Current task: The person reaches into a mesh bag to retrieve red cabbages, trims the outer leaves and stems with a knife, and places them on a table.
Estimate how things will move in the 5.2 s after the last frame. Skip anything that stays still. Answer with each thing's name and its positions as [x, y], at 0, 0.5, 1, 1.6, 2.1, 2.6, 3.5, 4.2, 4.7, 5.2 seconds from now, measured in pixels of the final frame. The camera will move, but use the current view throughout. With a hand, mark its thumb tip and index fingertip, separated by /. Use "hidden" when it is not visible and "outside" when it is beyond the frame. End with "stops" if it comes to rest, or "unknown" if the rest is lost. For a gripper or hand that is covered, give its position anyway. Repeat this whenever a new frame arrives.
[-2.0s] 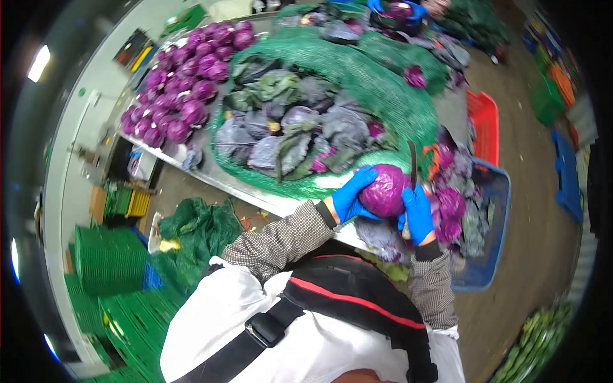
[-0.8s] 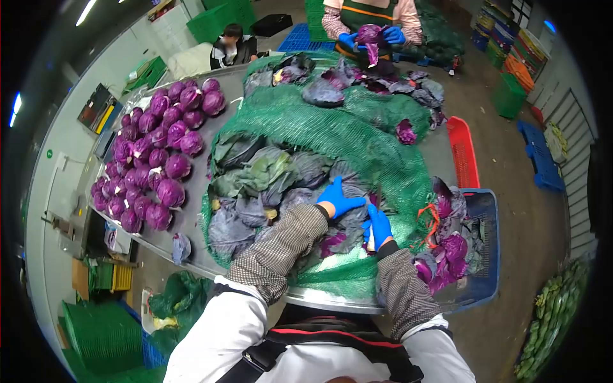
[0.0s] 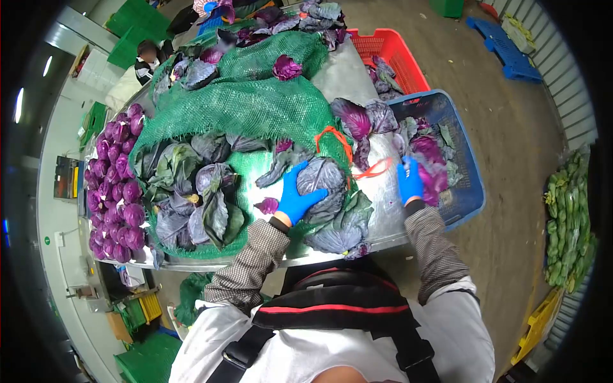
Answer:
curved dark-bladed knife: [406, 155] [358, 185] [386, 171] [369, 182] [378, 185] [422, 171] [382, 181] [377, 176] [380, 186] [375, 171]
red cabbage: [321, 185] [321, 201] [347, 192] [348, 192] [352, 203] [344, 199] [361, 208] [360, 194] [365, 186] [364, 190]
left hand: [325, 194]/[302, 164] [331, 220]/[306, 186] [351, 216]/[338, 172] [353, 210]/[337, 170] [352, 233]/[345, 195] [347, 217]/[328, 185] [361, 227]/[369, 188] [357, 209]/[346, 178] [382, 200]/[352, 166] [379, 209]/[359, 170]
right hand: [398, 168]/[398, 160] [368, 198]/[365, 185] [387, 186]/[384, 185] [379, 194]/[380, 191] [381, 199]/[383, 188] [417, 183]/[422, 171] [378, 193]/[384, 171] [379, 193]/[381, 187] [396, 201]/[398, 198] [383, 182]/[387, 174]

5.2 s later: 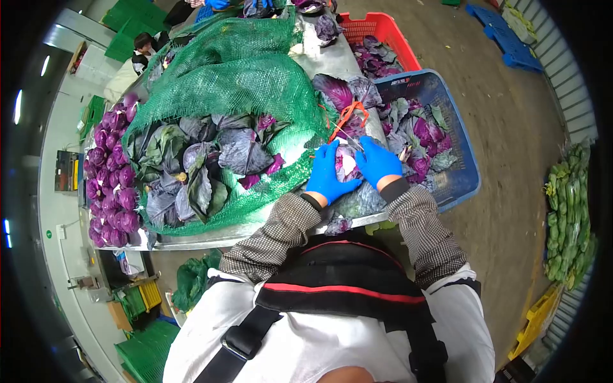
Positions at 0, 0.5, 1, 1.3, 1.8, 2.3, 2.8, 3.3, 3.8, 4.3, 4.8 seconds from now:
curved dark-bladed knife: [352, 143] [348, 145] [356, 134] [361, 136] [361, 145] [375, 138] [352, 173] [341, 166] [352, 149] [360, 140] [329, 152]
red cabbage: [345, 164] [342, 171] [348, 172] [349, 173] [347, 171] [337, 176] [314, 160] [324, 173] [328, 170] [307, 175] [296, 172]
left hand: [357, 181]/[336, 141] [353, 191]/[334, 152] [355, 188]/[339, 149] [355, 188]/[340, 149] [355, 186]/[341, 149] [319, 172]/[325, 151] [269, 173]/[279, 140] [335, 188]/[308, 155] [337, 187]/[312, 154] [289, 173]/[301, 160] [266, 162]/[298, 153]
right hand: [361, 153]/[367, 146] [353, 169]/[358, 154] [358, 160]/[366, 150] [359, 158]/[367, 149] [362, 155]/[370, 150] [378, 154]/[384, 147] [344, 146]/[322, 152] [347, 177]/[349, 168] [354, 166]/[360, 161] [362, 163]/[367, 152] [321, 180]/[330, 156]

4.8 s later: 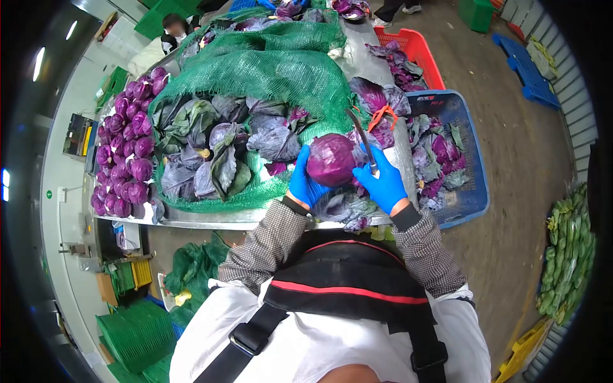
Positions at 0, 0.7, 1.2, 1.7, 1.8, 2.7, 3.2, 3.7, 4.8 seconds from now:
curved dark-bladed knife: [366, 146] [393, 125] [324, 158] [284, 144] [282, 144] [247, 159] [271, 124] [193, 148] [243, 155]
red cabbage: [331, 160] [321, 166] [297, 166] [264, 165] [258, 165] [230, 162] [219, 163] [140, 177] hidden
left hand: [305, 145]/[334, 143] [290, 161]/[317, 151] [271, 158]/[286, 145] [239, 163]/[253, 142] [231, 160]/[249, 142] [207, 155]/[235, 146] [198, 164]/[221, 148] [135, 188]/[136, 170] [213, 179]/[205, 165]
right hand: [356, 170]/[365, 150] [380, 150]/[386, 146] [321, 172]/[331, 162] [290, 166]/[299, 157] [287, 164]/[294, 156] [240, 169]/[248, 150] [267, 143]/[277, 128] [197, 167]/[199, 164] [241, 168]/[246, 173]

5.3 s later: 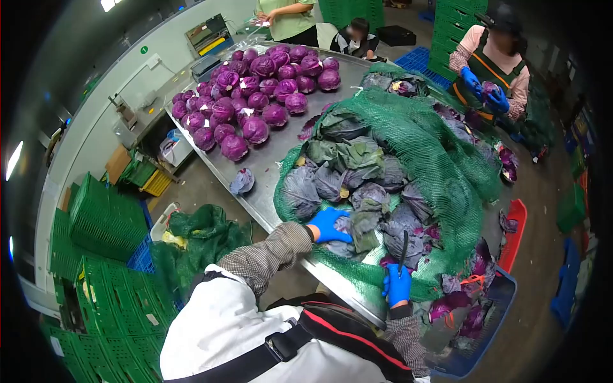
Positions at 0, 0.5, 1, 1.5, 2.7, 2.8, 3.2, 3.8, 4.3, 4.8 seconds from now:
curved dark-bladed knife: [402, 257] [402, 266] [458, 279] [448, 303] [431, 288] [433, 294] [437, 299] [436, 289] [431, 299] [433, 298]
red cabbage: [347, 233] [358, 241] [428, 277] [434, 290] [417, 298] [416, 297] [403, 286] [412, 291] [414, 283] [417, 284]
left hand: [348, 240]/[348, 215] [351, 239]/[352, 223] [415, 305]/[429, 251] [435, 301]/[439, 268] [416, 316]/[429, 282] [412, 317]/[427, 282] [406, 280]/[408, 270] [417, 281]/[416, 267] [422, 294]/[417, 264] [424, 300]/[419, 264]
right hand: [393, 265]/[391, 268] [395, 277]/[394, 276] [447, 289]/[441, 290] [446, 313]/[449, 309] [421, 303]/[428, 295] [422, 304]/[430, 296] [432, 304]/[439, 299] [433, 295]/[427, 291] [432, 314]/[432, 313] [434, 306]/[436, 305]

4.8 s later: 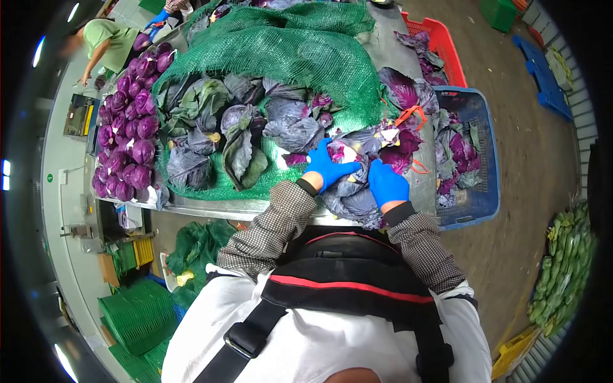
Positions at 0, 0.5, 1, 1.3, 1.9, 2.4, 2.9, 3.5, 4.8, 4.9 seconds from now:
curved dark-bladed knife: [369, 161] [375, 142] [360, 145] [403, 128] [415, 134] [416, 116] [336, 175] [236, 136] [453, 127] [422, 121]
red cabbage: [340, 159] [336, 166] [332, 157] [325, 151] [328, 163] [325, 160] [311, 135] [124, 164] hidden hidden
bunch of loose cabbage leaves: hidden [366, 186] [366, 186] [366, 186] [366, 186] [366, 186] [366, 186] [366, 186] [430, 153] [419, 147]
left hand: [357, 170]/[327, 139] [345, 180]/[324, 143] [327, 169]/[316, 126] [301, 152]/[322, 133] [296, 149]/[329, 136] [296, 158]/[316, 140] [272, 186]/[240, 126] [112, 172]/[125, 159] [313, 124]/[303, 90] [258, 106]/[243, 89]
right hand: [376, 169]/[379, 166] [373, 146]/[376, 138] [352, 163]/[353, 141] [383, 148]/[391, 129] [398, 143]/[404, 135] [398, 133]/[406, 128] [337, 124]/[308, 131] [235, 147]/[236, 153] [443, 133]/[450, 126] [411, 129]/[420, 116]

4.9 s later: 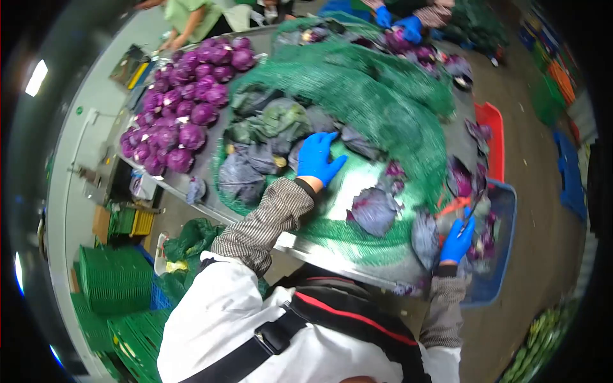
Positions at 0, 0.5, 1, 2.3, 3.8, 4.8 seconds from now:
curved dark-bladed knife: [469, 216] [363, 203] [378, 206] [411, 205] [398, 199] [369, 194]
red cabbage: [308, 155] [316, 178] [355, 196] [367, 213] [356, 212] [351, 216]
bunch of loose cabbage leaves: [462, 239] [447, 261] stops
left hand: [344, 157]/[335, 134] [323, 192]/[308, 156] [352, 212]/[338, 174] [351, 214]/[371, 188] [356, 231]/[347, 189] [340, 228]/[344, 186]
right hand: [459, 221]/[469, 211] [360, 222]/[364, 210] [378, 223]/[380, 216] [404, 219]/[400, 218] [393, 218]/[399, 209] [358, 214]/[365, 202]

